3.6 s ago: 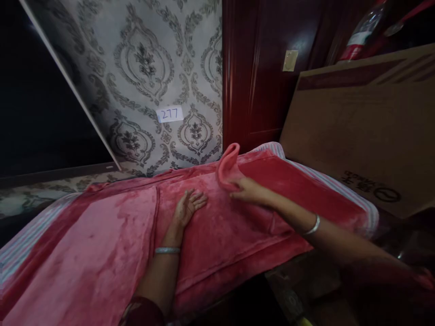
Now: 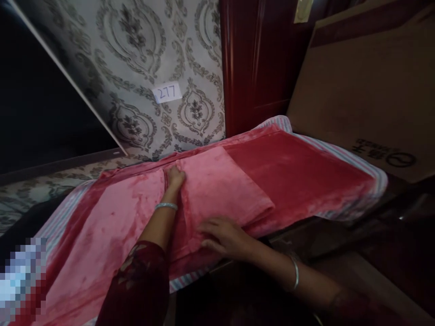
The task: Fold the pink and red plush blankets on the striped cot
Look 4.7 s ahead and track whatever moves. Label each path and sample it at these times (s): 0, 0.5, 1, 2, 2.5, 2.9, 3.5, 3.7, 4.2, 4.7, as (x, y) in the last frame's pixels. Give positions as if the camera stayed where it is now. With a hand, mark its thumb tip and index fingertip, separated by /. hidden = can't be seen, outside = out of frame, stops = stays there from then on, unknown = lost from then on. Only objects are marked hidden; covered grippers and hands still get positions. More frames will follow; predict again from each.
pink plush blanket: (163, 222) (175, 209) (175, 209) (175, 209) (175, 209) (175, 209) (175, 209) (175, 209) (175, 209) (173, 216)
right hand: (201, 239)/(197, 230) (234, 217)/(229, 198) (229, 209)/(222, 192) (232, 212)/(224, 195) stops

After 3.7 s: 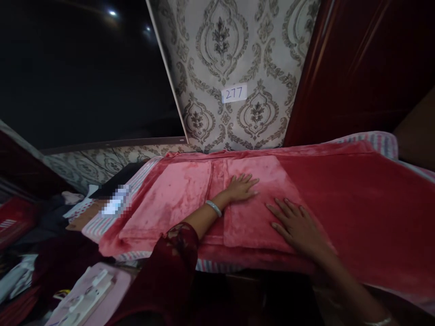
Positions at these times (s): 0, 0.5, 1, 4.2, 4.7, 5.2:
pink plush blanket: (215, 197) (215, 197) (212, 202) (201, 206) (200, 202) (205, 199)
left hand: (257, 192)/(257, 179) (201, 180)/(199, 173) (208, 173)/(207, 171) (150, 201)/(157, 190) (167, 212)/(176, 189) (174, 218)/(178, 209)
right hand: (272, 221)/(266, 205) (273, 222)/(267, 205) (272, 223)/(267, 206) (194, 183)/(194, 181) unknown

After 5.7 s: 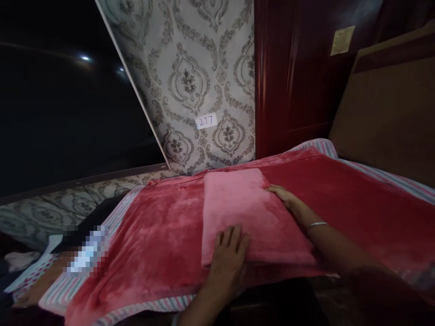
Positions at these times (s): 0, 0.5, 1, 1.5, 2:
pink plush blanket: (246, 216) (246, 205) (247, 210) stops
left hand: (239, 255)/(248, 233) (225, 244)/(241, 228) (229, 248)/(242, 231) (230, 249)/(229, 231) (210, 249)/(213, 246)
right hand: (263, 189)/(261, 188) (253, 171)/(252, 165) (272, 195)/(269, 183) (279, 203)/(278, 189) (286, 210)/(282, 198)

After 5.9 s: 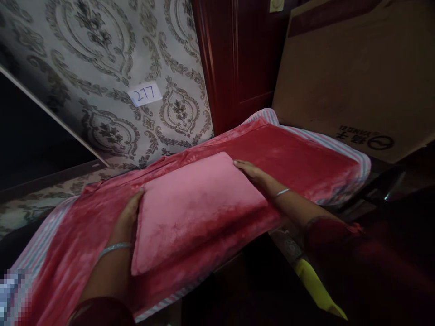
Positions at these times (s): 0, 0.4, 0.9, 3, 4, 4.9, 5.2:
right hand: (230, 162)/(227, 165) (253, 186)/(242, 178) (259, 194)/(253, 189) (227, 158)/(228, 151) (258, 192)/(254, 182) (258, 201)/(264, 203) (261, 206)/(261, 199)

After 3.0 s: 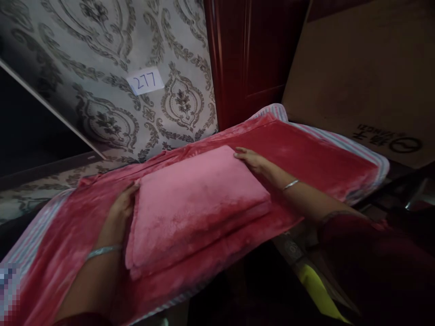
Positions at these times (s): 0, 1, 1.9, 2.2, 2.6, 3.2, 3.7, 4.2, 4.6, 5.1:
left hand: (143, 184)/(140, 179) (141, 246)/(130, 228) (140, 257)/(140, 252) (140, 266)/(139, 260) (140, 270)/(140, 271) (118, 269)/(117, 260) (235, 244)/(231, 211) (236, 246)/(232, 217) (237, 247)/(231, 216) (221, 254)/(211, 226)
right hand: (232, 155)/(233, 147) (266, 193)/(260, 182) (266, 204)/(272, 205) (269, 209)/(268, 201) (267, 208)/(264, 201) (276, 198)/(273, 191) (200, 206)/(186, 199) (193, 175)/(186, 169) (189, 174)/(183, 164) (166, 211)/(150, 206)

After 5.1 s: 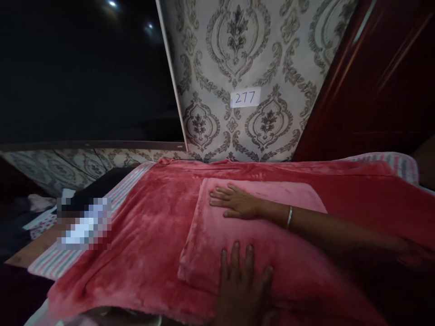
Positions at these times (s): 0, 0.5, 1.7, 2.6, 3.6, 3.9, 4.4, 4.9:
left hand: (266, 307)/(269, 266) (274, 311)/(271, 267) (230, 282)/(234, 252) (306, 207)/(311, 195) (306, 206)/(311, 207) (274, 206)/(281, 196) (266, 189)/(270, 185) (266, 203)/(272, 201)
right hand: (221, 218)/(209, 204) (218, 189)/(213, 183) (212, 198)/(207, 184) (285, 281)/(272, 242) (277, 267)/(258, 238) (258, 276)/(239, 244) (260, 273)/(240, 242) (249, 279)/(228, 249)

